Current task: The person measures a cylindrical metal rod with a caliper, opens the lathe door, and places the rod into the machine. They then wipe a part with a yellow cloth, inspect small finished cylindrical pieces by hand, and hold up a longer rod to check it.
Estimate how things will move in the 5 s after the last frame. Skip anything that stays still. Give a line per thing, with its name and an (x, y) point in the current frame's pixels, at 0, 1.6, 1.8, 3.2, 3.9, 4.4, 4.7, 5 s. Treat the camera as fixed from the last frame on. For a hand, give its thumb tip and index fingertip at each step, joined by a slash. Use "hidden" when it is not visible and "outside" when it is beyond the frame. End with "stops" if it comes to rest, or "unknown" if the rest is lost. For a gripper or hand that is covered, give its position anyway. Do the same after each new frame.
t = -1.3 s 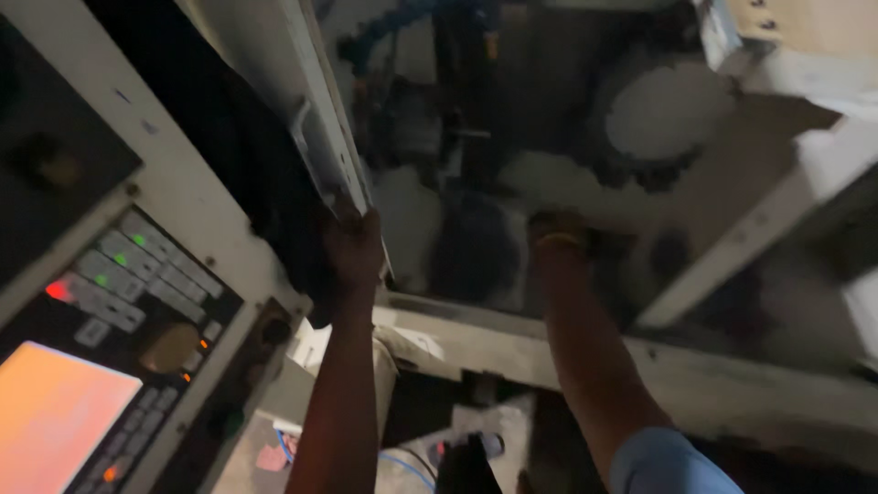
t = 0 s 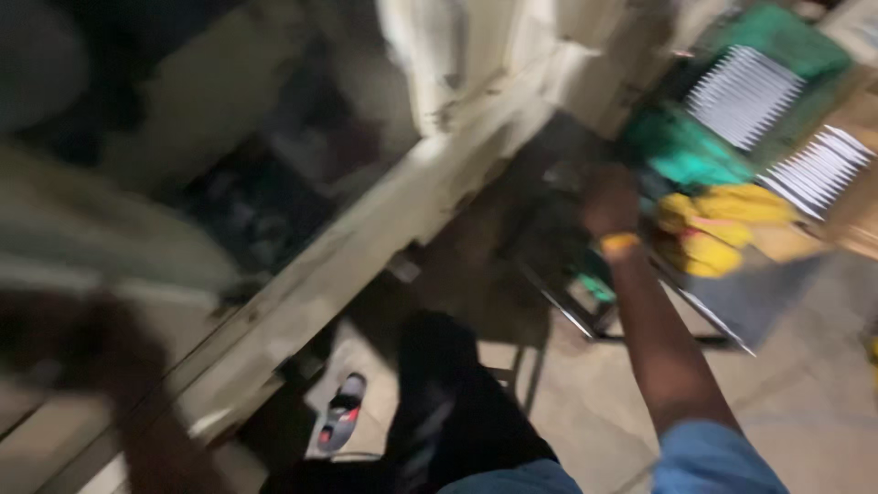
left cream sliding lathe door: (75, 274) outside outside outside outside outside stops
right cream sliding lathe door: hidden (490, 12) (490, 12) (490, 12) outside outside (400, 21) (374, 47)
left hand: (83, 293)/(28, 323) (223, 316)/(209, 307) (224, 315)/(213, 302) (219, 292)/(201, 314) (238, 299)/(208, 294) outside outside outside

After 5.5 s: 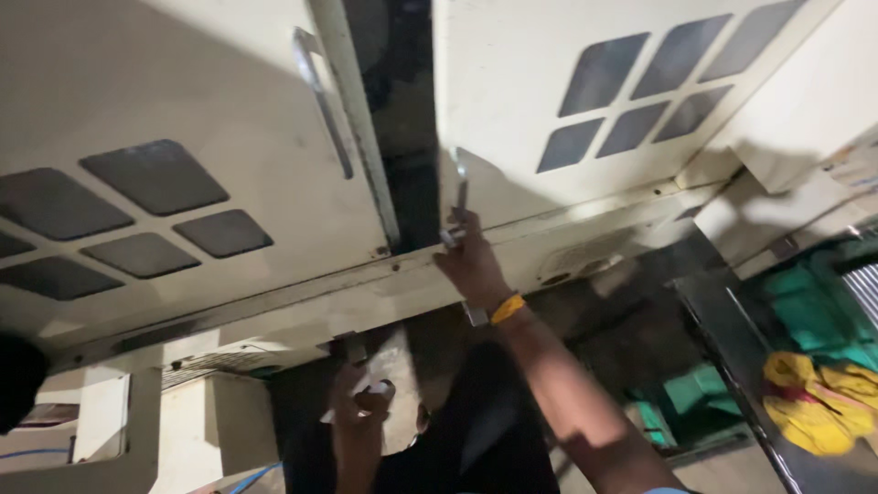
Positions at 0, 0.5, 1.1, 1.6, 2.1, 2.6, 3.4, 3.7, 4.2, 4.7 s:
right cream sliding lathe door: (604, 96) (538, 130) stops
shiny cylindrical metal rod: (732, 306) (732, 306) (732, 306) (732, 306) (707, 310) (684, 342) (643, 402) (624, 420) (583, 435) (576, 443)
small dark caliper gauge: hidden hidden hidden hidden hidden (735, 333) (575, 404) (550, 414) (541, 425) (543, 435)
left hand: (386, 397)/(359, 370) (517, 397)/(511, 379) (530, 397)/(541, 392) (524, 393)/(534, 395) (520, 396)/(530, 395) (525, 398)/(535, 396) (568, 396)/(574, 407) (542, 387)/(552, 406) (544, 392)/(550, 414) (558, 444)/(561, 416)
right hand: (437, 253)/(455, 211) (435, 307)/(427, 253) (711, 343)/(724, 337) (721, 338)/(731, 328) (695, 329)/(696, 332) (708, 338)/(715, 331) (599, 396)/(610, 409) (585, 417)/(586, 423) (570, 455)/(579, 436) (566, 453)/(561, 442)

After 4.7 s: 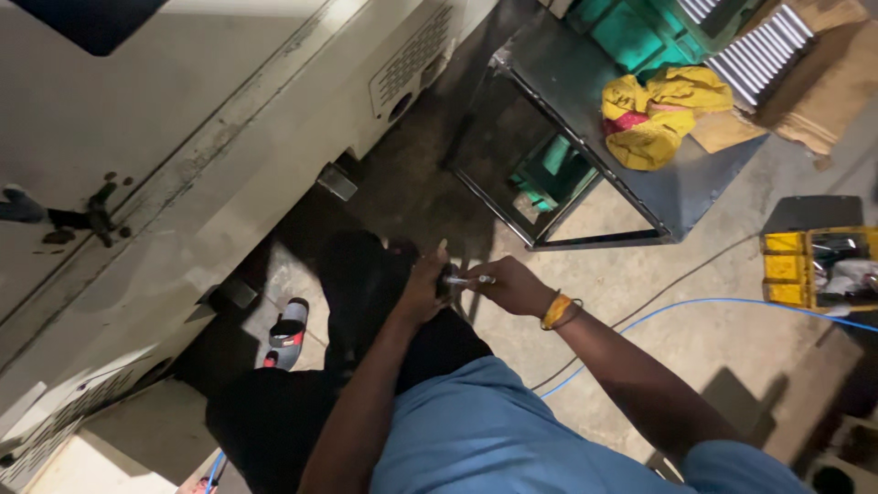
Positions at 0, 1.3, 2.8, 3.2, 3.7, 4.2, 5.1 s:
shiny cylindrical metal rod: (469, 281) (522, 255) (470, 265) (543, 228) (720, 166) (798, 50) hidden
left hand: (461, 279)/(453, 254) (445, 235)/(454, 258) (442, 243)/(456, 246) (436, 239)/(444, 257) (428, 244)/(434, 262) (425, 247)/(432, 257) (420, 250)/(426, 242)
right hand: (468, 288)/(461, 280) (502, 244)/(515, 245) (460, 278)/(467, 275) (552, 193)/(545, 205) (713, 147)/(723, 148) (775, 60)/(790, 49) (645, 4)/outside

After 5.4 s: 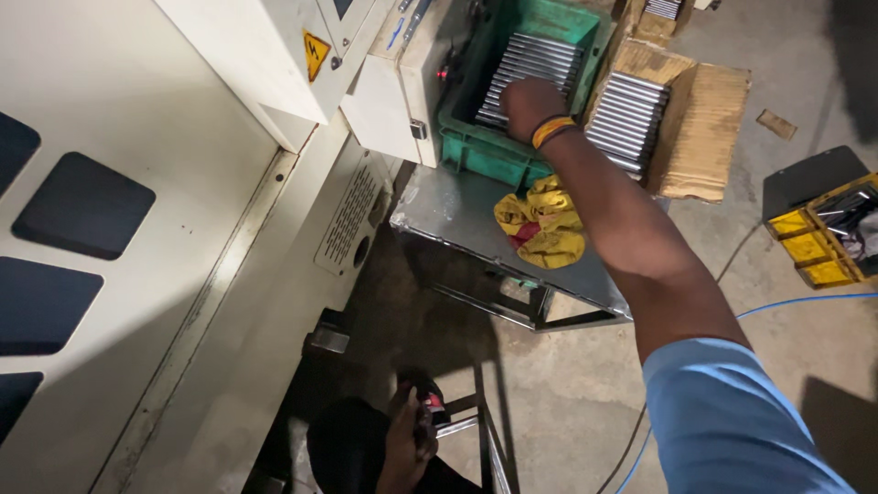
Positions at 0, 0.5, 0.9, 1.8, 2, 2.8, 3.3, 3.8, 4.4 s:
small dark caliper gauge: (423, 424) (425, 422) (422, 426) (461, 309) (471, 225) (480, 197) stops
yellow cloth: (540, 224) (540, 224) (540, 224) (562, 216) (563, 214) (482, 402) (466, 411) (440, 396) (482, 447)
left hand: (412, 392)/(425, 404) (414, 395)/(427, 414) (410, 396)/(421, 409) (456, 298)/(462, 307) (465, 239)/(472, 242) (497, 379)/(509, 376) (464, 362)/(474, 357) (429, 371)/(443, 350) (455, 376)/(478, 369)
right hand: (511, 121)/(506, 116) (504, 119)/(474, 114) (497, 116)/(476, 113) (521, 243)/(540, 220) (521, 243)/(542, 218) (482, 382)/(481, 394) (467, 385)/(454, 374) (452, 424)/(445, 389) (427, 378)/(424, 352)

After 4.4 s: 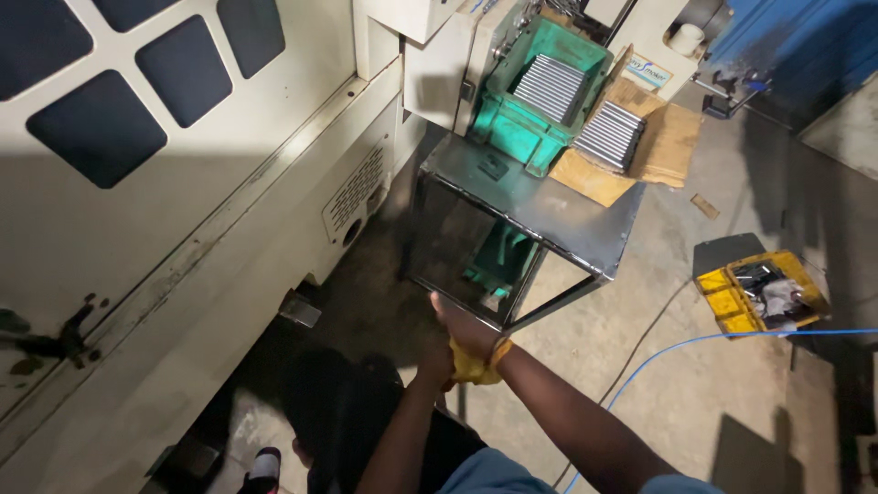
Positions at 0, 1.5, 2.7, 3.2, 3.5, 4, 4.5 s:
yellow cloth: (473, 360) (462, 346) (448, 323) (431, 326) (415, 337) (400, 358) (424, 328)
left hand: (448, 312)/(465, 317) (436, 301)/(476, 313) (413, 306)/(446, 298) (406, 311)/(426, 288) (388, 313)/(407, 289) (387, 327)/(397, 299) (400, 307)/(423, 292)
right hand: (430, 298)/(424, 286) (447, 336)/(433, 311) (438, 333)/(438, 338) (405, 318)/(405, 285) (389, 337)/(371, 311) (387, 350)/(378, 329) (390, 309)/(380, 293)

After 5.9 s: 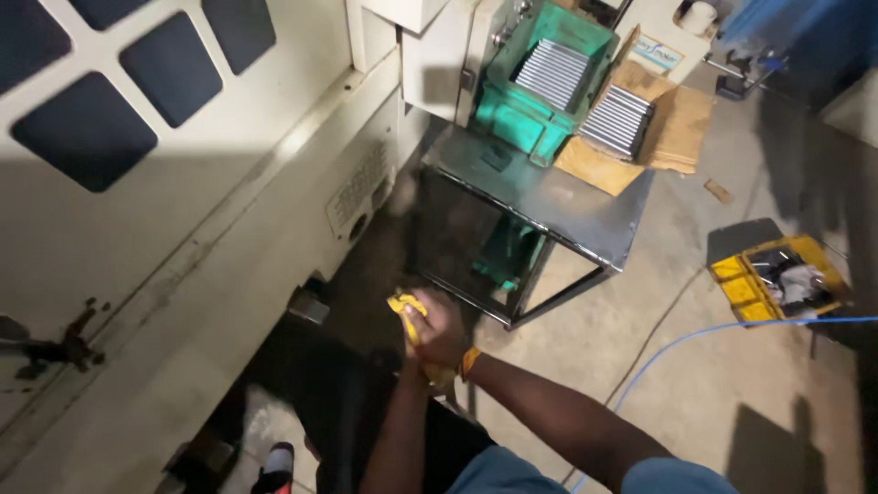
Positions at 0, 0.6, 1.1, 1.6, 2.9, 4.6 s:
yellow cloth: (417, 327) (419, 310) (431, 314) (511, 257) (575, 193) hidden
left hand: (396, 299)/(428, 280) (396, 304)/(419, 287) (411, 301)/(432, 294) (439, 319)/(465, 333) (431, 316)/(448, 333) (256, 413)/(286, 386)
right hand: (403, 305)/(404, 287) (407, 334)/(401, 316) (424, 327)/(428, 300) (523, 251)/(522, 236) (580, 136)/(592, 126) unknown

